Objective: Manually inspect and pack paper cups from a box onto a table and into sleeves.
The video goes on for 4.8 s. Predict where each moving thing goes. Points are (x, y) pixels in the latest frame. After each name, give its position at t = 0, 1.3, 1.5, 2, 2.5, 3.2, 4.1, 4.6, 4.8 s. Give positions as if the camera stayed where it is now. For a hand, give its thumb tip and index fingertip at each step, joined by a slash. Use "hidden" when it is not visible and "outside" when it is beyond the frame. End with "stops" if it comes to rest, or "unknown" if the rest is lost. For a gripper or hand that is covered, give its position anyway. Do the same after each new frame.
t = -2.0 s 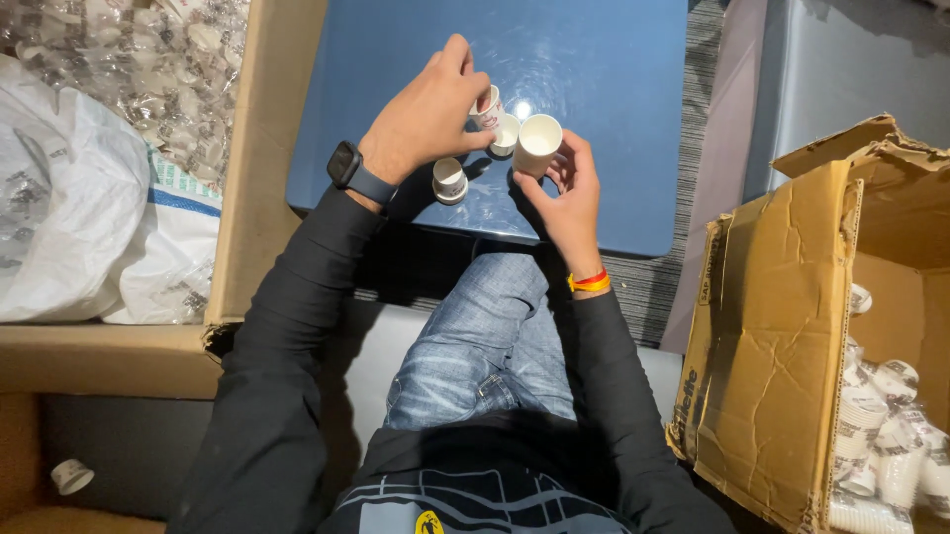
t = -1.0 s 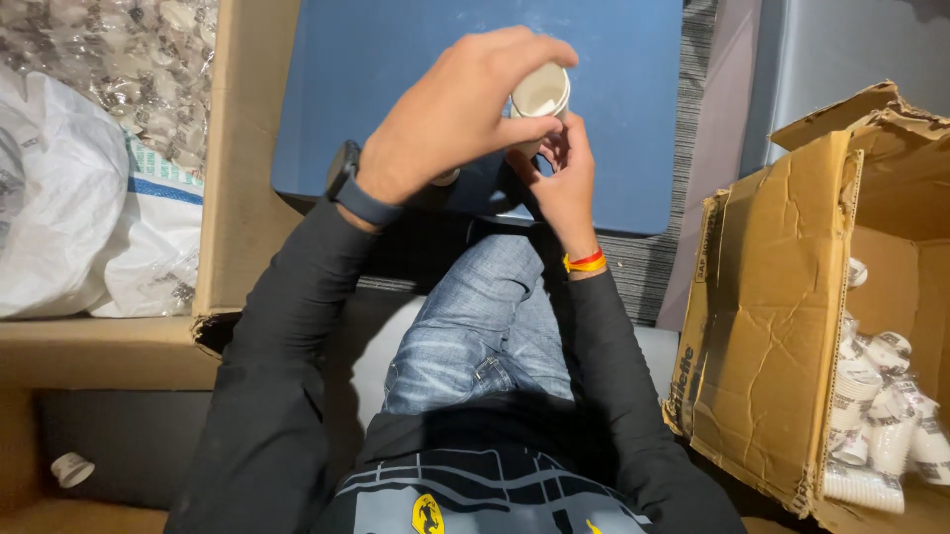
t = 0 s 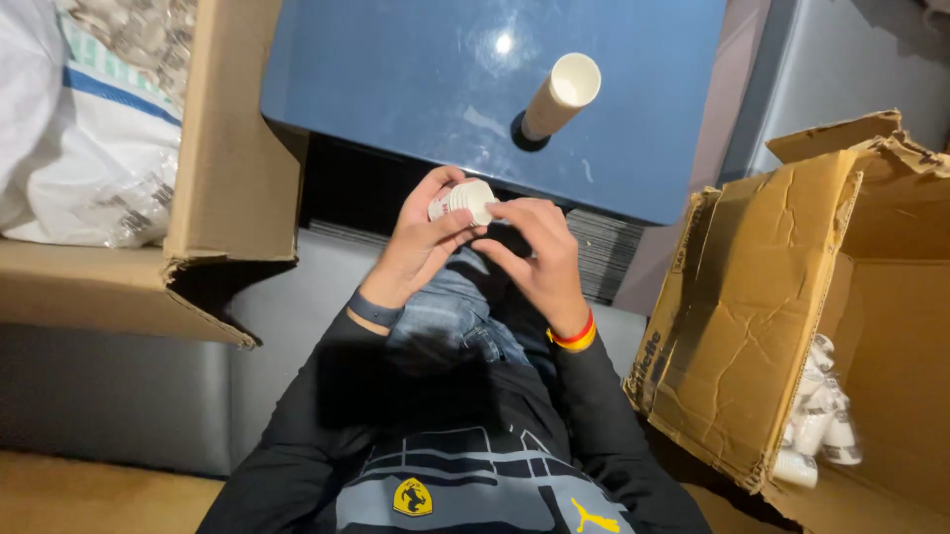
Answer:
tall stack of white paper cups: (560, 98) (560, 98) (560, 98) (560, 98) (560, 98) (560, 98) (583, 73) (441, 103) (421, 101)
short stack of white paper cups: (462, 205) (404, 232) (404, 234) (403, 231) (403, 236) (400, 234) (431, 120) (584, 51) (547, 50)
white paper cup with red print: hidden (429, 225) (526, 112) (502, 75) (502, 75) hidden hidden hidden hidden
left hand: (467, 213)/(462, 184) (435, 245)/(451, 205) (431, 241)/(447, 204) (429, 240)/(446, 203) (435, 241)/(452, 202) (433, 241)/(458, 201) (514, 150)/(484, 107) (592, 77)/(593, 33) (554, 65)/(548, 45)
right hand: (493, 231)/(512, 205) (466, 245)/(461, 226) (566, 148)/(551, 130) (465, 224)/(465, 185) (473, 232)/(467, 217) (449, 248)/(451, 215) (543, 123)/(621, 31) (518, 129)/(564, 72) (506, 121)/(547, 65)

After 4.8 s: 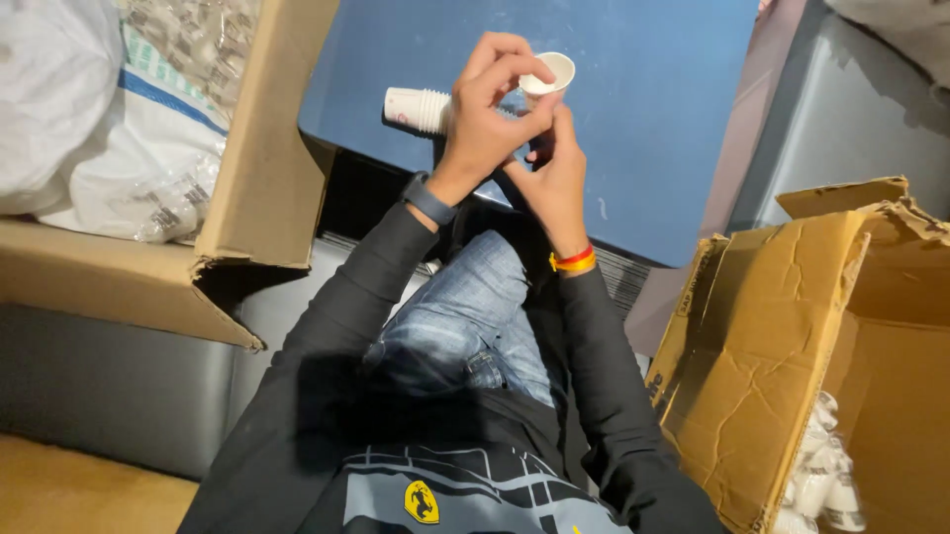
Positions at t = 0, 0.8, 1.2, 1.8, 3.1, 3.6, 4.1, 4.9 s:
tall stack of white paper cups: (422, 111) (560, 118) (590, 151) (575, 121) (545, 100) (566, 103) (572, 102) (702, 398)
short stack of white paper cups: (545, 79) (499, 106) (616, 134) (588, 102) hidden hidden hidden hidden
clear plastic sleeve: hidden hidden hidden hidden hidden hidden outside (509, 252)
left hand: (551, 93)/(547, 73) (500, 111)/(499, 108) (614, 164)/(630, 110) (586, 151)/(592, 88) unknown
right hand: (501, 139)/(545, 91) (552, 133)/(608, 82) (543, 143)/(609, 108) (545, 139)/(628, 101) (510, 121)/(604, 76) (522, 123)/(596, 85) (530, 126)/(614, 83) (635, 377)/(733, 359)

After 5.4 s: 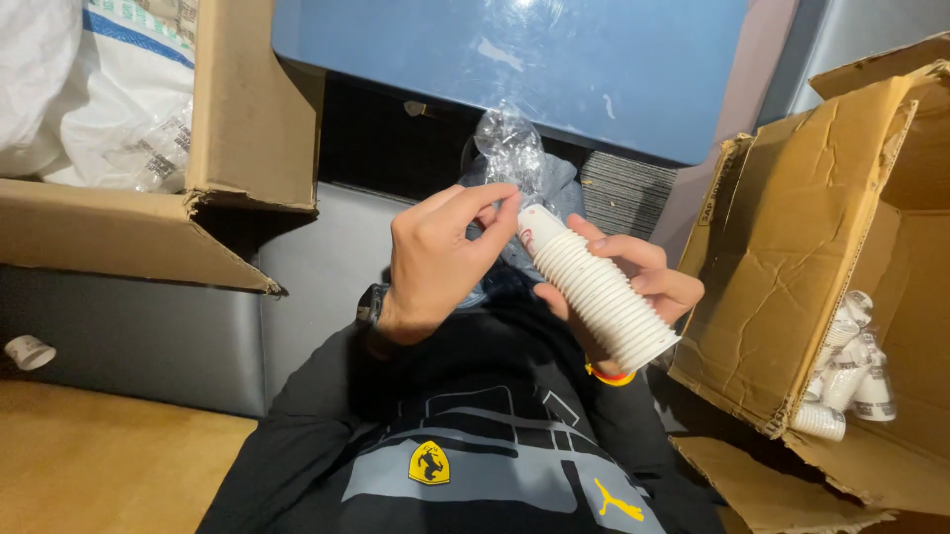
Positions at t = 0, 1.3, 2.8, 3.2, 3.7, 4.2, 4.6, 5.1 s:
tall stack of white paper cups: (597, 288) (598, 231) (525, 250) (530, 255) (540, 238) (541, 247) (553, 227) (555, 221)
clear plastic sleeve: (509, 160) (555, 284) (521, 243) (526, 248) (549, 237) (547, 242) (556, 222) (557, 216)
left hand: (514, 204)/(510, 182) (573, 293)/(583, 232) (538, 230)/(546, 212) (545, 242)/(550, 218) (534, 228)/(538, 209) (539, 238)/(536, 215) (534, 238)/(536, 224) (534, 224)/(542, 206)
right hand: (542, 289)/(639, 264) (597, 266)/(661, 204) (540, 266)/(546, 249) (544, 260)/(553, 246) (614, 235)/(626, 212) (584, 243)/(593, 234) (581, 246)/(592, 236) (585, 228)/(600, 213)

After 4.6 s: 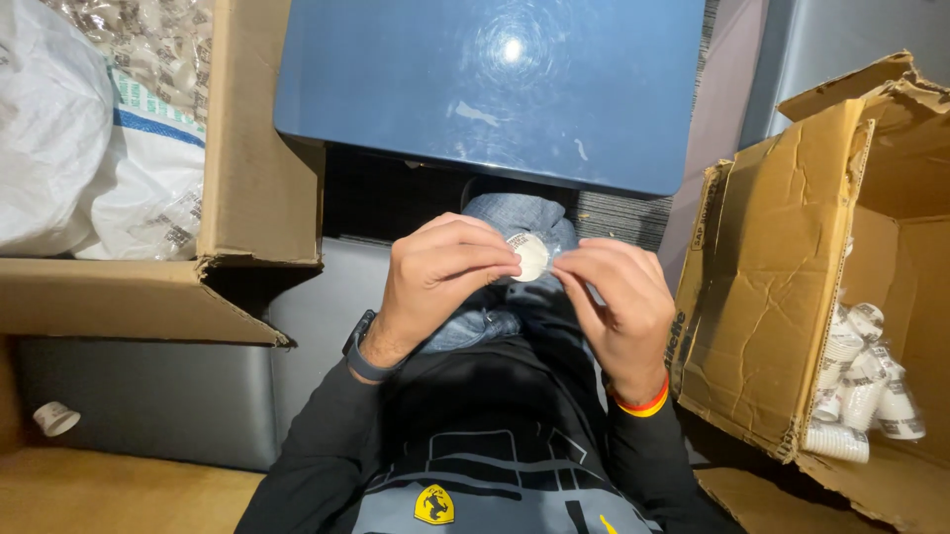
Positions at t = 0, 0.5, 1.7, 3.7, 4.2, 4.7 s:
tall stack of white paper cups: (527, 258) (527, 253) (598, 57) hidden hidden hidden
clear plastic sleeve: (530, 254) (529, 248) (594, 64) hidden hidden hidden
left hand: (510, 270)/(509, 257) (508, 257)/(512, 240) (503, 166)/(505, 157) unknown
right hand: (557, 274)/(565, 264) (557, 257)/(567, 242) (584, 186)/(588, 175) (821, 407)/(857, 416) (603, 315)/(607, 304) (584, 310)/(585, 303)

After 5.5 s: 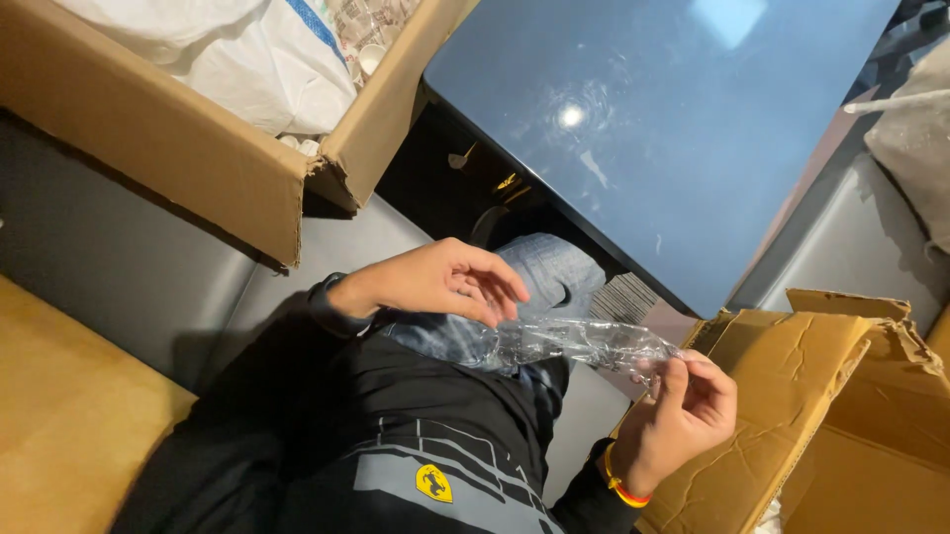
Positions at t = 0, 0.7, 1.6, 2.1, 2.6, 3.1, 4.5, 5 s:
clear plastic sleeve: (582, 344) (582, 300) (566, 241) (523, 255) (568, 324) (572, 368) (582, 149) (587, 131)
left hand: (493, 322)/(527, 294) (498, 229)/(500, 203) (553, 299)/(555, 281) (565, 341)/(576, 323) (539, 341)/(574, 296) (550, 364)/(575, 350) unknown
right hand: (677, 361)/(691, 365) (665, 350)/(690, 354) (543, 335)/(568, 334) (548, 344)/(556, 313) (551, 352)/(556, 326) (516, 380)/(527, 366) (666, 192)/(683, 189) (667, 190)/(684, 190)

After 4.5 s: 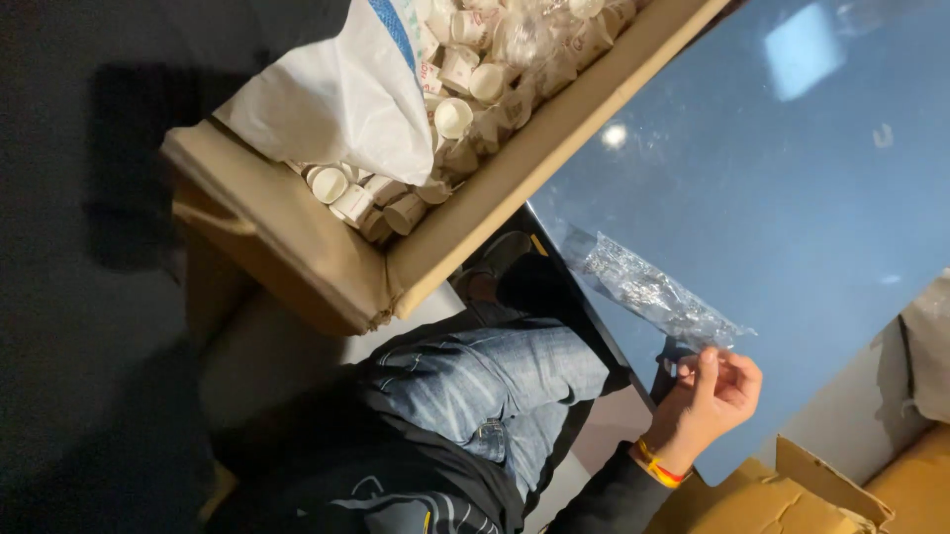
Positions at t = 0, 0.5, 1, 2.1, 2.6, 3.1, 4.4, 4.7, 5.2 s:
clear plastic sleeve: (653, 291) (667, 279) (668, 281) (709, 297) (724, 345) stops
bunch of white paper cups with red print: hidden hidden hidden hidden (577, 441) (596, 442) (554, 456) (562, 462) (555, 466)
white paper cup with red print: hidden hidden hidden hidden hidden (618, 437) (681, 375) stops
white paper cup with red print: hidden hidden hidden hidden hidden hidden (628, 417) (714, 383) (699, 382)
white paper cup with red print: hidden hidden hidden hidden (583, 401) (606, 417) (579, 423) (586, 431) (604, 404)
right hand: (712, 350)/(728, 355) (713, 350)/(729, 358) (709, 354)/(725, 361) (728, 366)/(745, 376) (730, 393)/(772, 404) (608, 434)/(637, 410) (629, 436)/(636, 433) (697, 406)/(711, 404) (602, 428)/(615, 421)

